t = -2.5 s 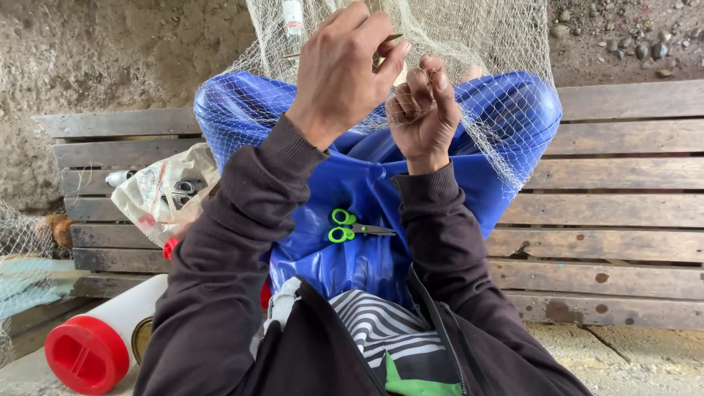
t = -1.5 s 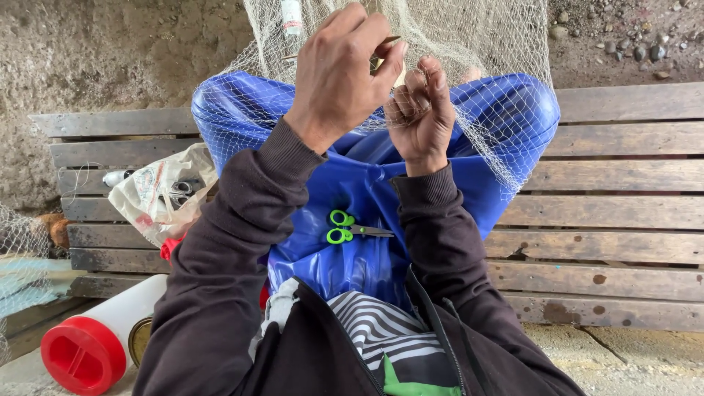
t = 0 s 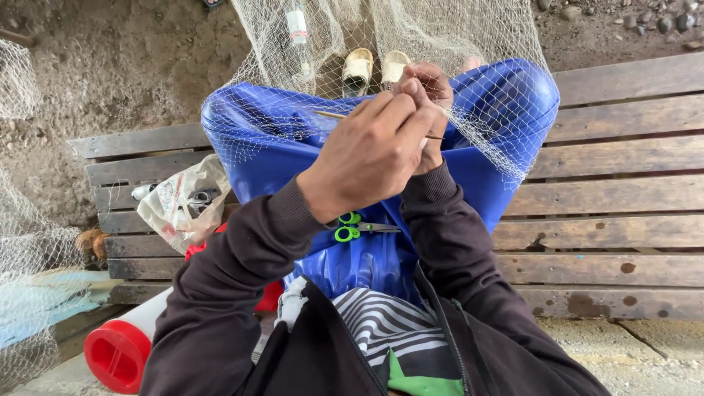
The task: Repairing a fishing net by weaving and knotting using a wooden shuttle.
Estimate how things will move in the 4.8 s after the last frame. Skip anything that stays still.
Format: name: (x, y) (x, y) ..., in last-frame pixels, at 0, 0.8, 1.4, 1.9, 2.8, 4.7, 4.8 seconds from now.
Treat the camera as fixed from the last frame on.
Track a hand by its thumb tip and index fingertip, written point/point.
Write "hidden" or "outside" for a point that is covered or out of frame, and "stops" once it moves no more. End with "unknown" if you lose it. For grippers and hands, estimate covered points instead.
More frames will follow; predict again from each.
wooden netting shuttle: (374, 125) (368, 135) (355, 144) (334, 78) (342, 69) hidden (406, 48)
white mesh fishing net: (412, 72) (406, 73) (405, 72) (402, 69) (404, 71) (435, 79) (436, 79)
left hand: (417, 136)/(424, 118) (429, 149)/(421, 157) (417, 141)/(415, 136) (375, 79)/(383, 73) (374, 67)/(378, 74) unknown
right hand: (407, 81)/(417, 75) (400, 89)/(409, 77) (415, 87)/(421, 71) (416, 80)/(412, 75) (412, 82)/(411, 77) (404, 85)/(403, 79) (404, 84)/(402, 86)

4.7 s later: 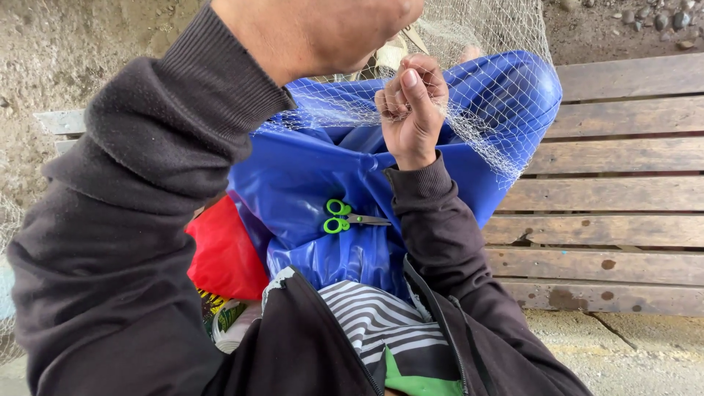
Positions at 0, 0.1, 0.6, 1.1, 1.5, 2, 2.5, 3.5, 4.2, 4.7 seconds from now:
wooden netting shuttle: hidden (410, 32) (409, 33) (398, 32) (387, 143) (411, 255) (353, 185) (343, 51) (359, 51) (383, 75)
white mesh fishing net: (440, 68) (441, 68) (439, 68) (439, 66) (403, 59) (408, 56) (410, 54) (420, 44) stops
right hand: (407, 74)/(406, 67) (407, 72)/(405, 74) (404, 72)/(403, 76) (403, 71)/(402, 72) (405, 80)/(409, 73) (412, 82)/(410, 75) (427, 71)/(417, 74) (429, 71)/(419, 75) (425, 76)/(418, 76) (422, 73)/(408, 69)

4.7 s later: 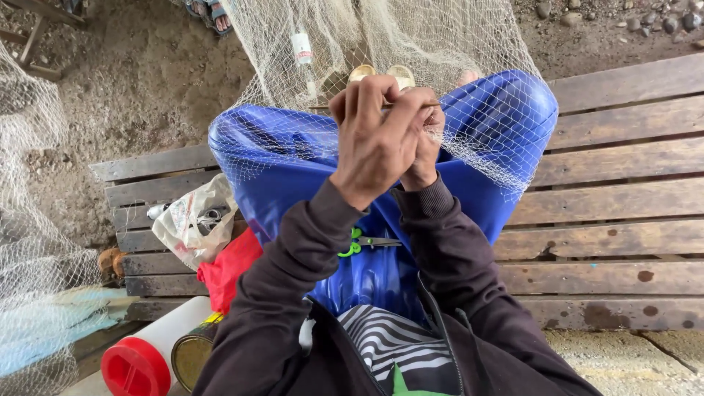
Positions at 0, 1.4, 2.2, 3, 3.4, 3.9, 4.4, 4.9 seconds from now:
wooden netting shuttle: (372, 106) (333, 197) (374, 197) (319, 103) (324, 75) (355, 85) (374, 111) (340, 75)
left hand: (438, 113)/(427, 94) (374, 186)/(367, 161) (405, 193)/(422, 173) (377, 117)/(363, 76) (369, 62)/(365, 73) (394, 90)/(394, 83) (408, 143)/(426, 136) (387, 76)/(380, 88)
right hand: (410, 101)/(399, 99) (400, 111)/(401, 106) (388, 116)/(397, 113) (413, 92)/(400, 90) (411, 89)/(397, 88) (409, 97)/(399, 91) (408, 92)/(401, 93) (419, 98)/(404, 94)

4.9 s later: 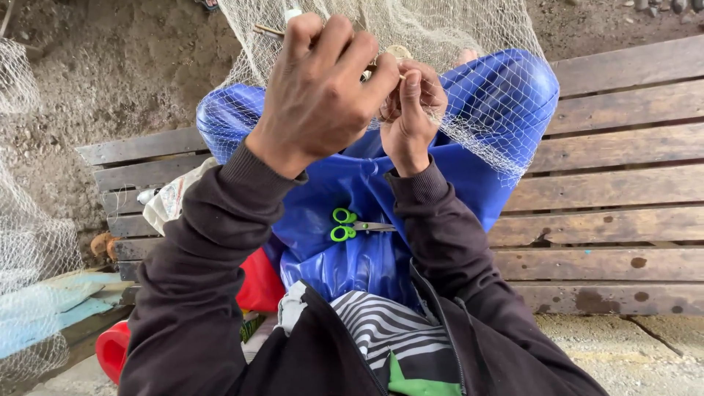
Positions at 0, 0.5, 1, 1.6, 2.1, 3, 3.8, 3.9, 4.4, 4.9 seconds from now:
wooden netting shuttle: (328, 52) (336, 46) (389, 41) hidden hidden (340, 171) (285, 56) (308, 54) (322, 69) (358, 74)
white mesh fishing net: (407, 64) (413, 63) (419, 64) (414, 64) (403, 65) (395, 68) stops
left hand: (379, 52)/(372, 66) (393, 95)/(364, 96) (413, 39)/(422, 47) (373, 18)/(374, 34) (339, 22)/(335, 42) (375, 173)/(391, 150) (345, 45)/(351, 47) (345, 45)/(346, 49) (352, 67)/(356, 70) (390, 76)/(395, 48)
right hand: (414, 79)/(399, 74) (409, 94)/(394, 75) (393, 82)/(386, 74) (385, 81)/(386, 81) (385, 83)/(382, 82) (384, 98)/(385, 94) (417, 78)/(390, 77) (419, 77)/(391, 76) (419, 79)/(392, 79) (403, 82)/(391, 77)

